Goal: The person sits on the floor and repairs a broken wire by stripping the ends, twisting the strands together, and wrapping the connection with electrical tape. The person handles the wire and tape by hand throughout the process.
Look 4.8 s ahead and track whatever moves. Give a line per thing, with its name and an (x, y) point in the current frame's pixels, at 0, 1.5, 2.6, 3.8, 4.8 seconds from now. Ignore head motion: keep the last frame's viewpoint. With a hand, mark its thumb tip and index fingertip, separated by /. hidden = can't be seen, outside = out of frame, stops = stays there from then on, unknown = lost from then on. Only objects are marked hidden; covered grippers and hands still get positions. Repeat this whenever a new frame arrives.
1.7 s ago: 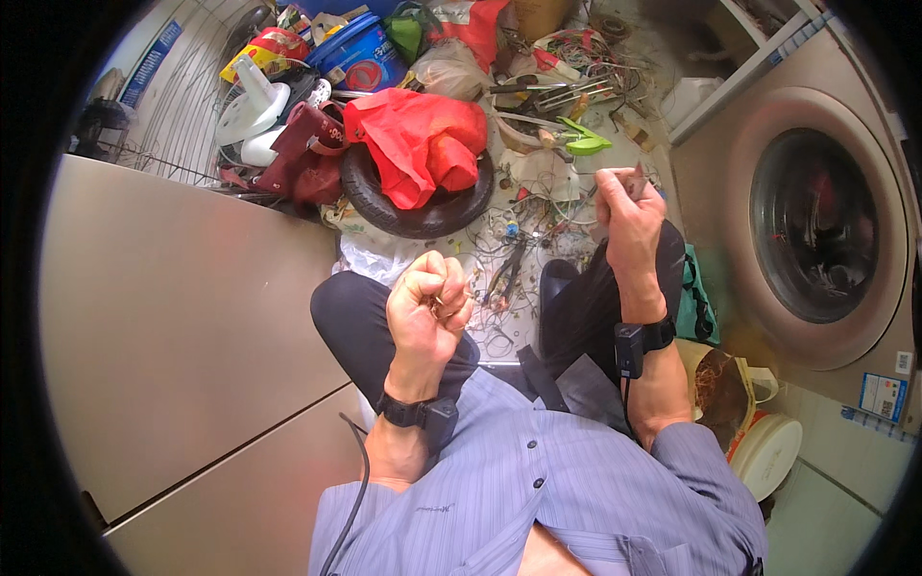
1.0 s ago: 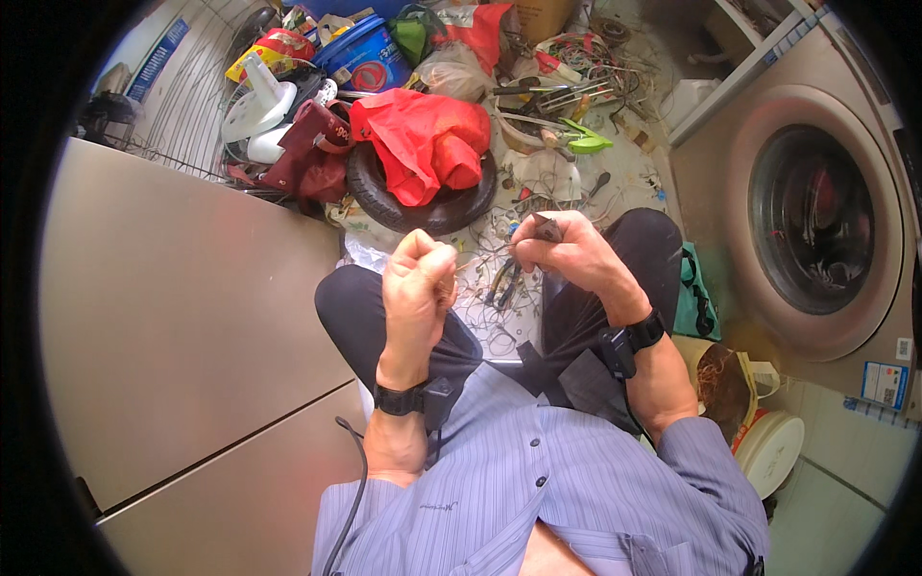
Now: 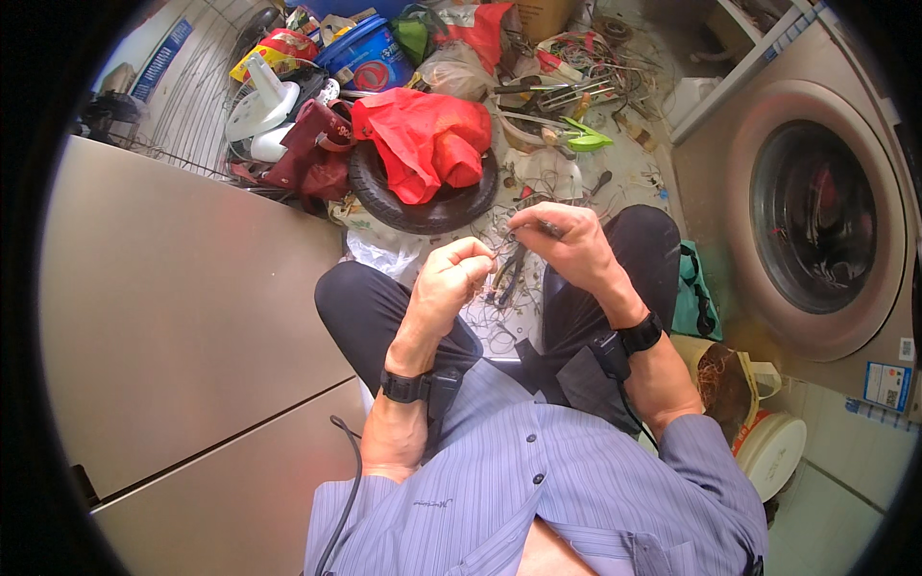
gray utility knife: (550, 230) (554, 229) (533, 254) (588, 219) (709, 220)
thin copper wire bundle: (497, 259) (492, 275) (486, 272) (502, 275) (330, 210)
left hand: (490, 262)/(493, 266) (490, 242)/(488, 260) (485, 239)/(492, 235) (489, 261)/(488, 274) (280, 232)/(282, 239)
right hand: (520, 234)/(517, 225) (517, 234)/(518, 233) (503, 256)/(503, 239) (571, 186)/(567, 194) (738, 188)/(730, 189)

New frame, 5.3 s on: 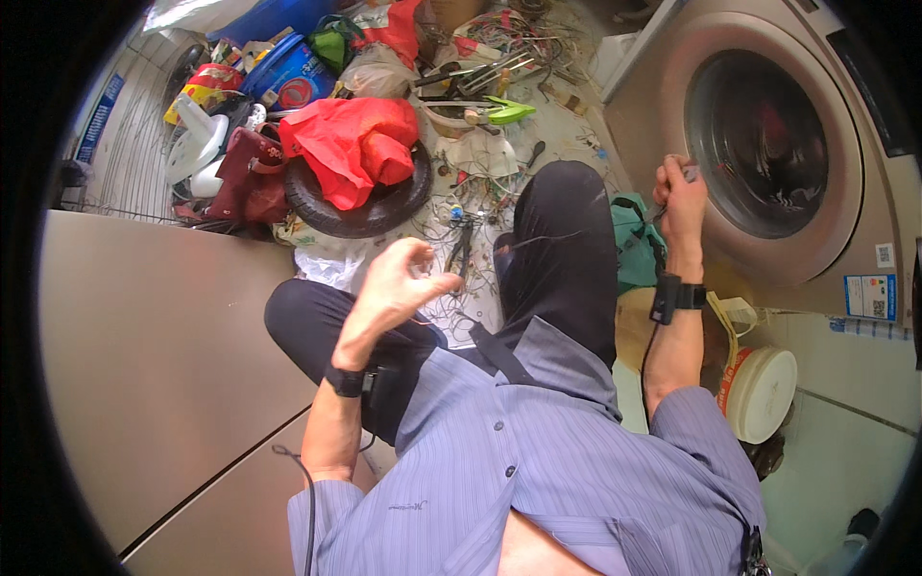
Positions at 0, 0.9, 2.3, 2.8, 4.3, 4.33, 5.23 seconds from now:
gray utility knife: (677, 189) (549, 269) (682, 175) (736, 167) (517, 145) (527, 144) hidden
thin copper wire bundle: (436, 274) (519, 263) (515, 250) (695, 154) hidden hidden hidden
left hand: (450, 276)/(425, 254) (522, 261)/(518, 260) (474, 275)/(467, 281) (382, 270)/(370, 280) (499, 156)/(511, 124) (515, 159)/(523, 124) (566, 239)/(577, 236)
right hand: (668, 156)/(665, 160) (527, 286)/(534, 253) (668, 161)/(669, 162) (717, 144)/(713, 147) (507, 142)/(509, 131) (520, 142)/(523, 132) (714, 346)/(723, 337)

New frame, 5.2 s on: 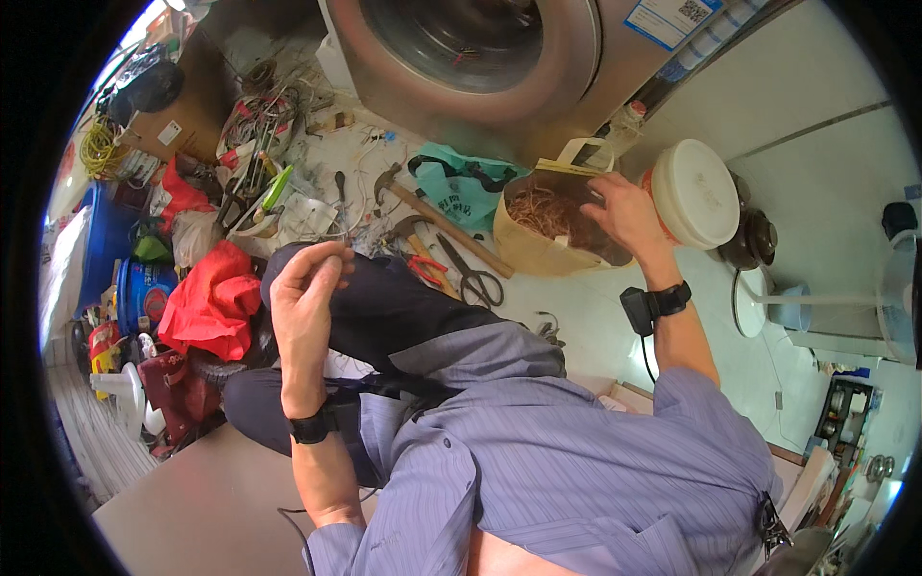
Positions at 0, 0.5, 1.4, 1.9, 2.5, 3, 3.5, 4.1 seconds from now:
gray utility knife: hidden hidden (348, 192) (365, 198) (378, 193) (361, 201) (309, 273) (312, 301)
thin black wire: hidden hidden (372, 357) (372, 357) (369, 337) (333, 328) (294, 331) (273, 376)
left hand: (334, 258)/(344, 246) (289, 286)/(296, 276) (267, 320)/(271, 319) (392, 354)/(364, 334) (393, 350)/(395, 351) (358, 334)/(357, 335) (337, 335)/(331, 330) (338, 347)/(333, 335)
right hand: (584, 202)/(588, 187) (541, 225)/(542, 216) (331, 200)/(326, 193) (349, 196)/(337, 190) (368, 192)/(354, 184) (347, 201)/(335, 193) (308, 286)/(310, 272) (311, 331)/(306, 332)

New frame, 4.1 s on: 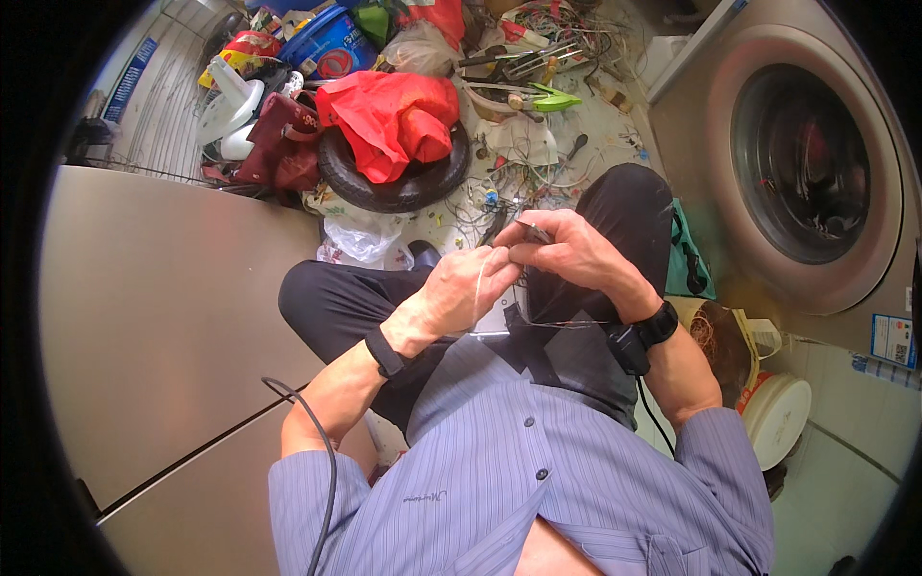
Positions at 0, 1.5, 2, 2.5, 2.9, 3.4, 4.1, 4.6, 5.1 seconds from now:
gray utility knife: (536, 233) (566, 228) (575, 223) (573, 215) (548, 217) (616, 182) (656, 176) (637, 174) (533, 232)
thin black wire: (507, 288) (529, 238) (398, 229) (303, 237) (259, 267) (230, 292) (249, 276) (230, 326) (315, 303)
left hand: (506, 283)/(513, 270) (495, 285)/(502, 276) (379, 234)/(390, 236) (288, 251)/(296, 242) (266, 273)/(271, 260) (255, 274)/(260, 267) (251, 271)/(257, 263) (221, 299)/(224, 296) (365, 241)/(363, 248)
right hand: (511, 253)/(500, 247) (549, 182)/(550, 191) (570, 174)/(573, 180) (572, 166)/(570, 170) (548, 161)/(546, 166) (626, 137)/(620, 139) (674, 135)/(668, 137) (652, 129)/(644, 129) (513, 180)/(519, 190)

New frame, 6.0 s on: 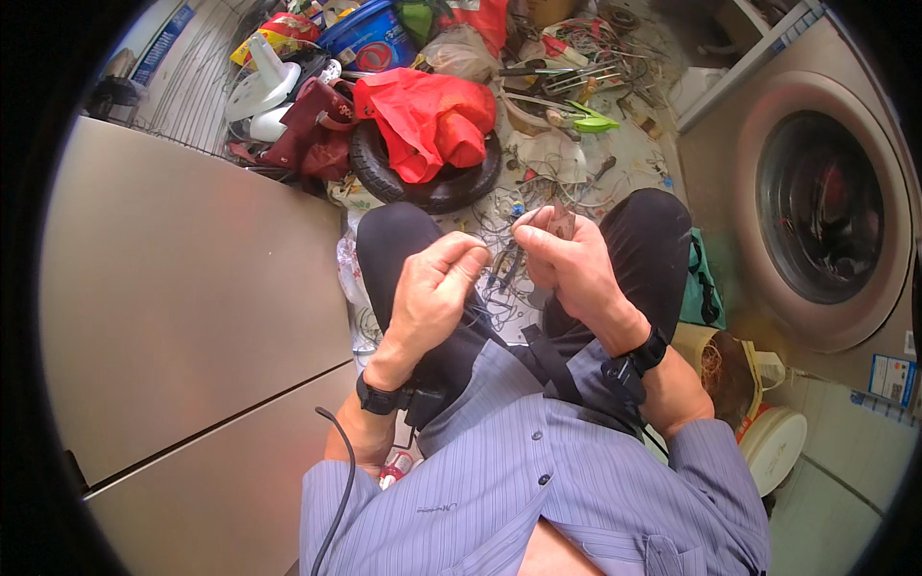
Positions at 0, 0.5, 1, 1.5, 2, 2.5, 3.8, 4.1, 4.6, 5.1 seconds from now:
gray utility knife: (556, 242) (550, 248) (553, 250) (534, 259) (537, 260) (569, 239) hidden (639, 250) (496, 255) (493, 265)
thin black wire: (486, 264) (447, 276) (448, 279) (455, 284) (472, 274) (487, 244) (367, 243) (402, 246) (422, 255) (423, 257)
left hand: (480, 253)/(486, 261) (431, 258)/(443, 273) (430, 256)/(443, 273) (432, 241)/(446, 256) (460, 248)/(470, 257) (475, 254)/(485, 268) (323, 186)/(340, 198) (364, 191)/(383, 206) (382, 203)/(401, 214) (384, 205)/(400, 220)
right hand: (522, 229)/(522, 231) (519, 226)/(512, 228) (520, 232)/(516, 234) (492, 267)/(486, 264) (499, 262)/(501, 266) (534, 228)/(535, 237) (782, 338)/(788, 334) (607, 251)/(602, 244) (475, 264)/(470, 249) (468, 274)/(470, 273)

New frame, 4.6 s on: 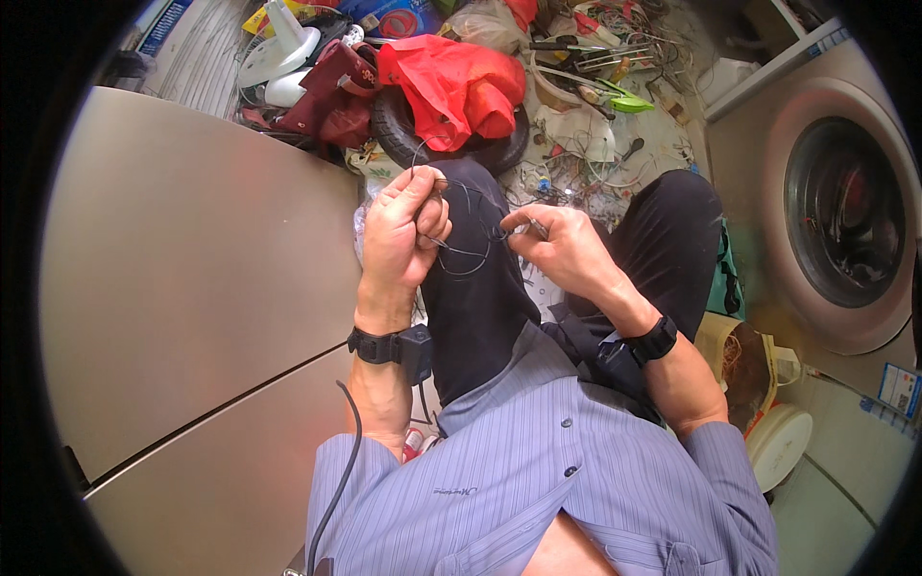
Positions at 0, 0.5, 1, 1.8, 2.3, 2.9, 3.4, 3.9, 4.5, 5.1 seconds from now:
gray utility knife: (536, 229) (532, 239) (594, 215) (694, 227) (735, 246) (802, 325) (680, 250) (759, 253) (750, 255) (691, 254)
thin black wire: (460, 225) (461, 227) (427, 226) (677, 248) (684, 284) (637, 246) (643, 256) (627, 206) (722, 162) (645, 241)
left hand: (420, 167)/(441, 180) (422, 170)/(439, 187) (374, 184)/(393, 193) (373, 262)/(362, 234) (654, 290)/(662, 298) (618, 237)/(622, 254) (629, 247)/(629, 261) (518, 190)/(511, 201) (489, 71)/(488, 67) (631, 198)/(635, 218)
right hand: (514, 238)/(508, 222) (505, 247)/(507, 246) (571, 193)/(574, 203) (710, 163)/(714, 189) (774, 186)/(770, 213) (801, 311)/(806, 308) (665, 242)/(670, 228) (736, 233)/(734, 242) (740, 214)/(734, 220) (664, 235)/(653, 233)

